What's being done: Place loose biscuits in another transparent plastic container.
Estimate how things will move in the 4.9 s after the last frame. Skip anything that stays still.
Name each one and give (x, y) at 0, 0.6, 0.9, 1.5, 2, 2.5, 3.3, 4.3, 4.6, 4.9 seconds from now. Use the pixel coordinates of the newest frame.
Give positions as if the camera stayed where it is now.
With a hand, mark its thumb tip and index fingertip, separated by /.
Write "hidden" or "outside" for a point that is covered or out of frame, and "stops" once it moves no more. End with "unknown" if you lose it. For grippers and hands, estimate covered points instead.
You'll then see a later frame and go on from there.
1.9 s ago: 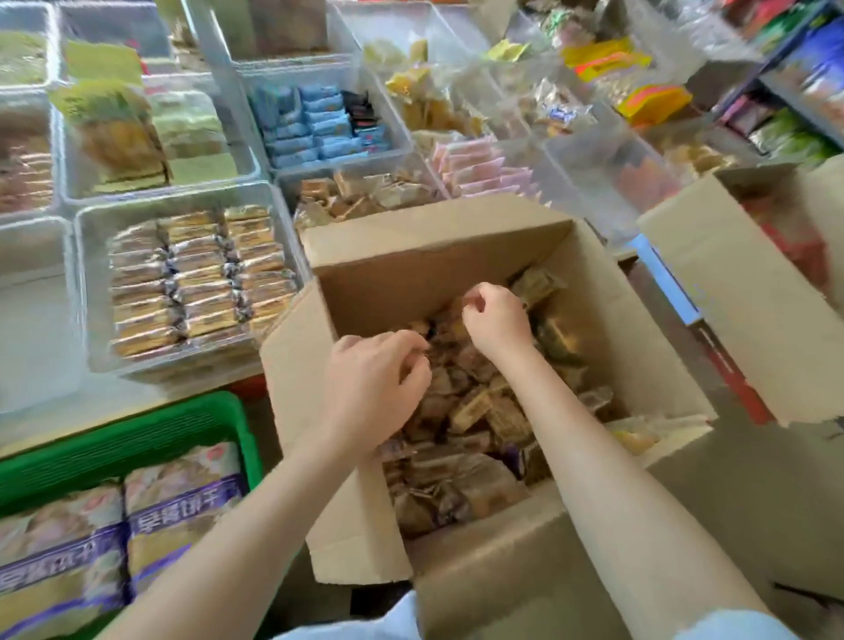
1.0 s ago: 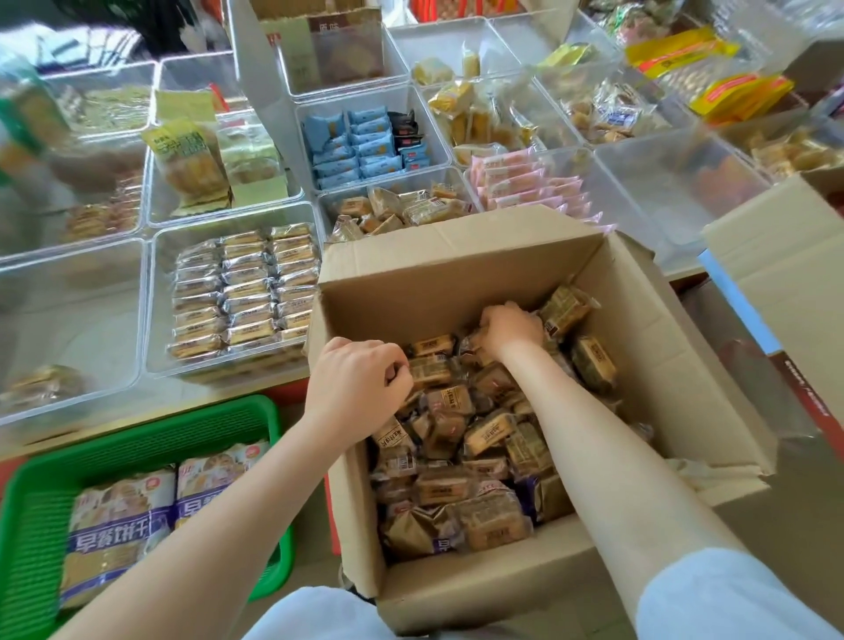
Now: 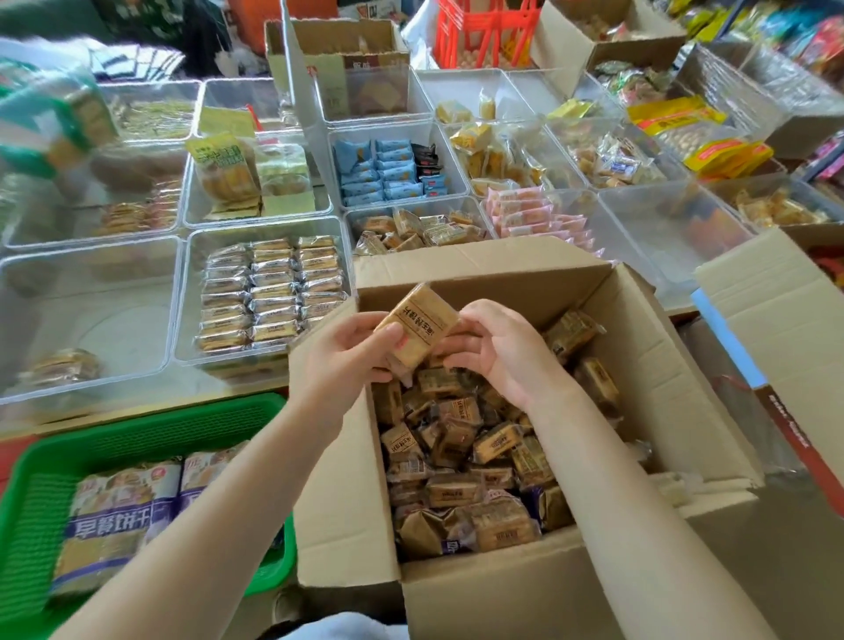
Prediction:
wrapped brown biscuit pack: (417, 327) (66, 361) (45, 334) (81, 347) (85, 327) stops
wrapped brown biscuit pack: hidden hidden hidden hidden hidden hidden (496, 361) (155, 311) outside outside
left hand: (396, 324)/(396, 316) (3, 374)/outside outside outside outside (252, 396)/(266, 369) (423, 374)/(364, 313) (191, 329)/(180, 292) outside outside
right hand: (457, 313)/(448, 321) (42, 369)/(53, 343) (11, 339)/(24, 321) (60, 351)/(71, 336) outside/(5, 371) (286, 305)/(279, 320) (509, 372)/(499, 339) (216, 327)/(208, 283) (22, 353)/(28, 334) (43, 327)/(58, 310)

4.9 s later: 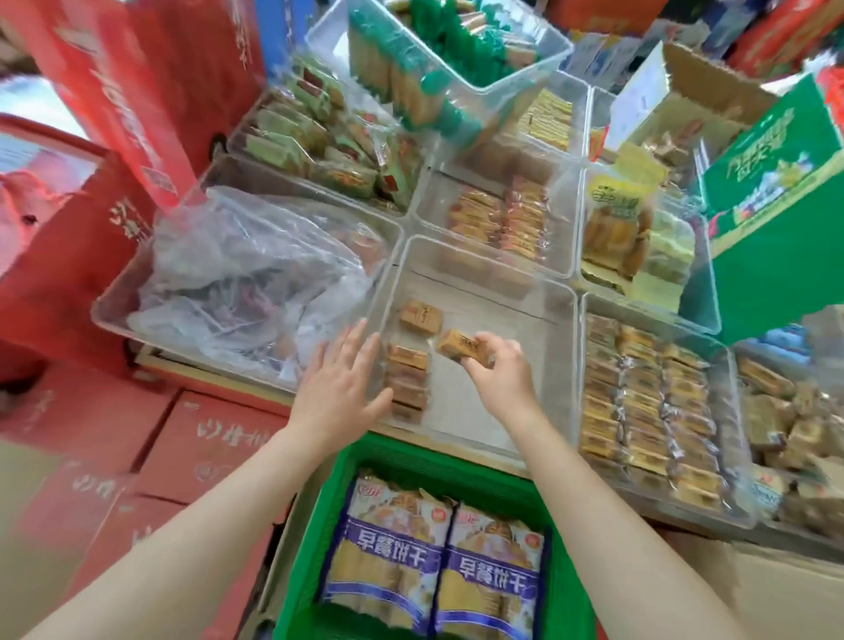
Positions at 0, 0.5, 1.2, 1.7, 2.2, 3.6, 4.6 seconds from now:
wrapped brown biscuit pack: (464, 348) (412, 333) (412, 341) stops
wrapped brown biscuit pack: hidden hidden hidden hidden hidden outside (531, 442)
left hand: (396, 382)/(375, 326) (401, 372)/(379, 315) (399, 372)/(379, 315) (396, 373)/(379, 316) (389, 372)/(379, 317) outside (507, 452)/(514, 385)
right hand: (462, 354)/(467, 333) (413, 326)/(442, 304) (407, 337)/(426, 313) (400, 337)/(409, 314) (421, 357)/(428, 331) outside (541, 426)/(523, 438)

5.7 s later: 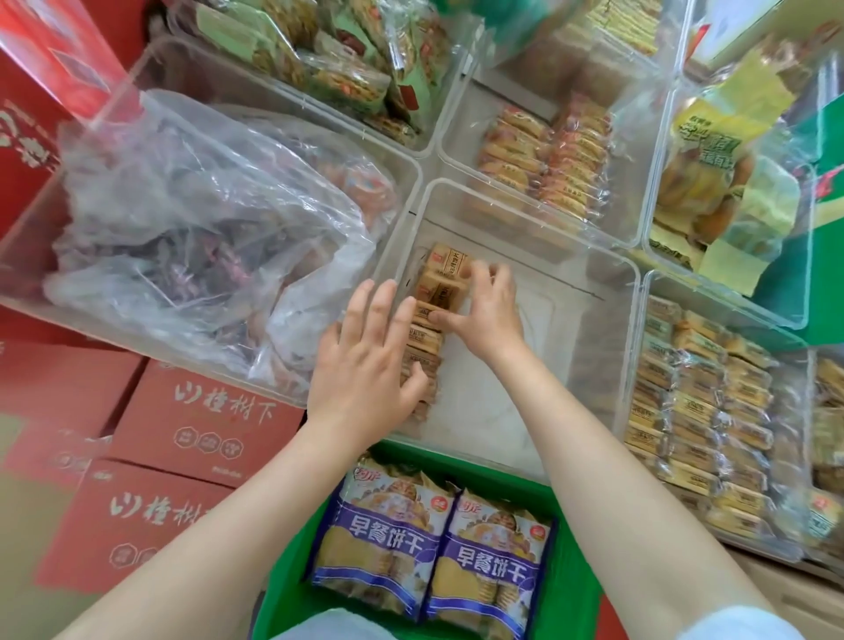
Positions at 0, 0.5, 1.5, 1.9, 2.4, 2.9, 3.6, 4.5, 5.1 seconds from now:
wrapped brown biscuit pack: (450, 263) (447, 268) (442, 279) (433, 273) (443, 260) stops
wrapped brown biscuit pack: hidden hidden hidden hidden hidden hidden outside (613, 539) (512, 258)
left hand: (412, 364)/(395, 300) (409, 363)/(395, 303) (410, 362)/(395, 310) (409, 363)/(397, 314) (501, 438)/(488, 397) outside outside (620, 500)/(585, 484) (425, 348)/(396, 286)
right hand: (430, 312)/(460, 275) (428, 291)/(466, 266) (452, 296)/(444, 271) (420, 304)/(449, 260) (586, 419)/(562, 412) outside outside (629, 579)/(621, 517) (514, 273)/(522, 256)

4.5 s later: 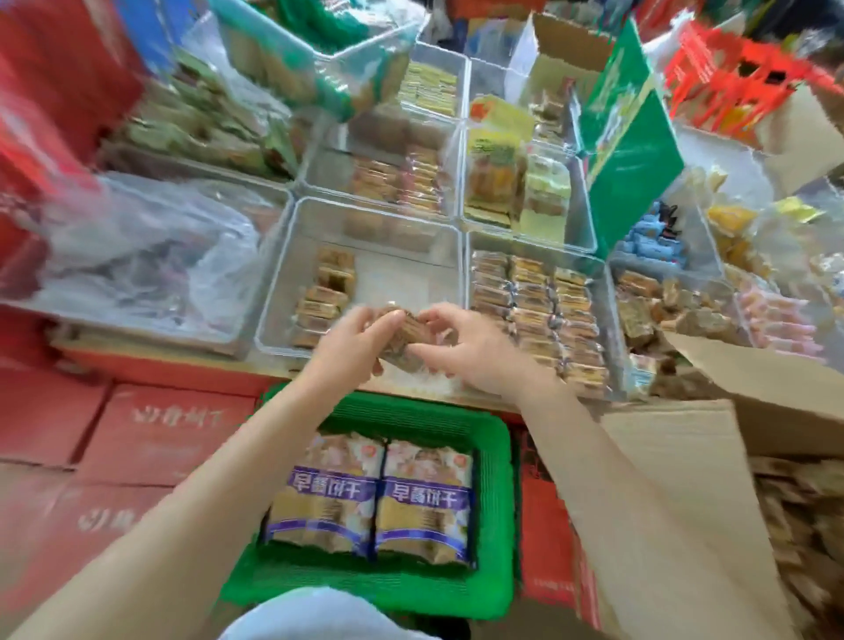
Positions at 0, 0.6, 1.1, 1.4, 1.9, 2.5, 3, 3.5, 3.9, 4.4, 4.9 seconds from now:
wrapped brown biscuit pack: (336, 260) (336, 260) (336, 260) (329, 257) (332, 263) (330, 270) (319, 270) (329, 264) stops
wrapped brown biscuit pack: (402, 337) (373, 243) (346, 258) (366, 262) (375, 265) (375, 266) (323, 251) (324, 255) (330, 258) (321, 258) (334, 251)
left hand: (393, 306)/(389, 319) (302, 293)/(281, 264) (304, 306)/(291, 268) (340, 285)/(336, 247) (340, 268)/(341, 242) (359, 283)/(338, 256) (334, 298)/(326, 265) (300, 285)/(296, 249) (301, 291)/(297, 262) (301, 290)/(298, 264) (359, 325)/(361, 327)
right hand: (402, 343)/(404, 322) (372, 250)/(379, 240) (348, 266)/(348, 260) (362, 269)/(367, 262) (377, 274)/(386, 263) (376, 276)/(382, 263) (324, 248)/(321, 254) (319, 262)/(330, 251) (312, 266)/(340, 255) (313, 270)/(332, 246) (413, 303)/(394, 304)

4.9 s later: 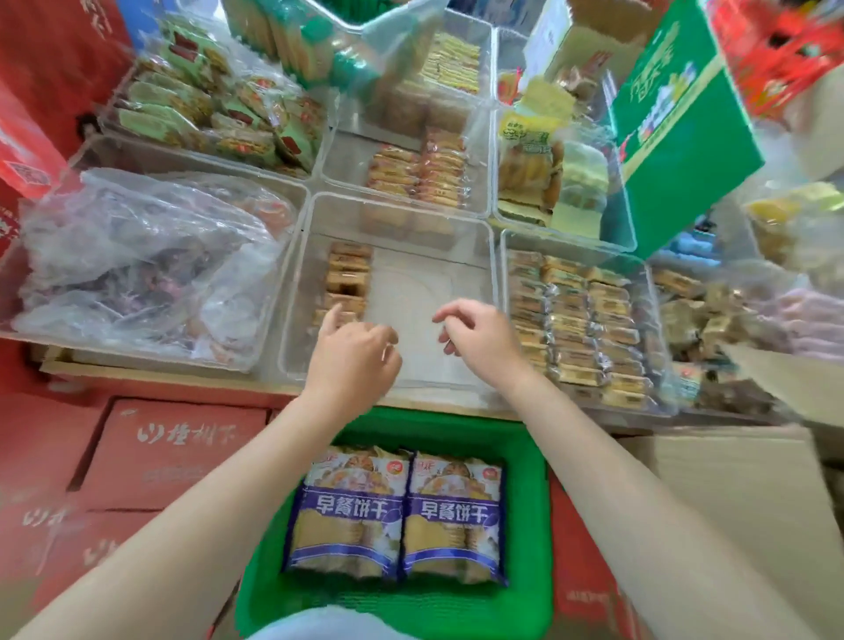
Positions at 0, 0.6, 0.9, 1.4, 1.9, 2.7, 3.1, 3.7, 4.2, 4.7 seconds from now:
wrapped brown biscuit pack: hidden outside outside outside (720, 458) (383, 370) (387, 380) (395, 376) stops
left hand: (404, 351)/(403, 350) outside outside outside (656, 457)/(660, 417) (353, 377)/(336, 344) (364, 381)/(339, 347) (421, 407)/(402, 378) outside/(841, 472) outside/(816, 462)
right hand: (464, 324)/(443, 327) outside outside/(799, 552) outside (699, 466)/(691, 437) (372, 373)/(388, 365) (384, 374)/(386, 370) (470, 353)/(456, 357) outside (756, 582)/(725, 530)

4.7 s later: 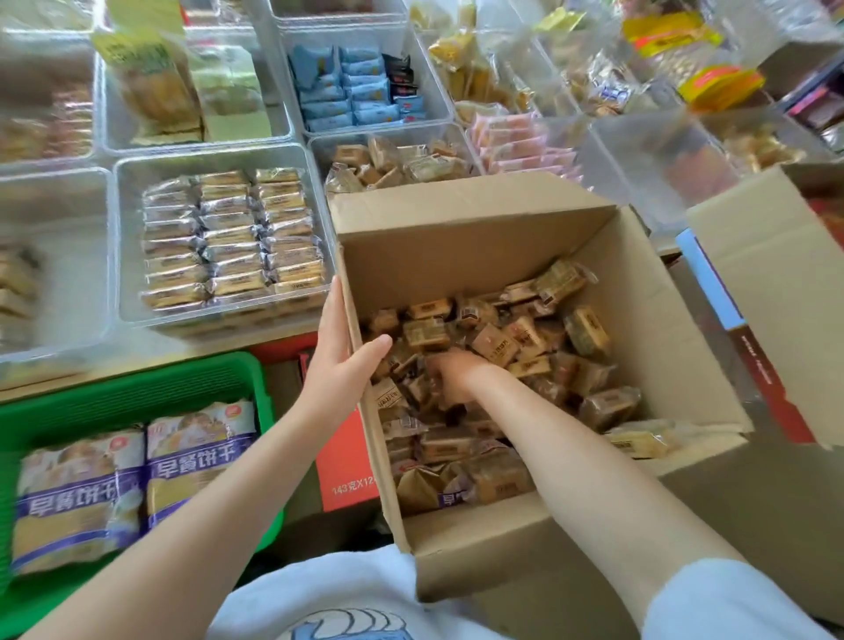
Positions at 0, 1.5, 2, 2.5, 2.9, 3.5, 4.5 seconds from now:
wrapped brown biscuit pack: (429, 383) (37, 334) (25, 347) hidden hidden hidden outside
wrapped brown biscuit pack: hidden hidden hidden hidden (508, 301) (457, 263) (22, 328)
left hand: (390, 334)/(345, 269) outside outside (179, 323)/(196, 284) (420, 301)/(427, 271) (439, 323)/(408, 215) outside
right hand: (439, 405)/(426, 370) (29, 340)/(35, 326) (1, 340)/(35, 320) (226, 225)/(206, 223) (494, 316)/(505, 307) (451, 231)/(442, 253) (22, 324)/(27, 313)

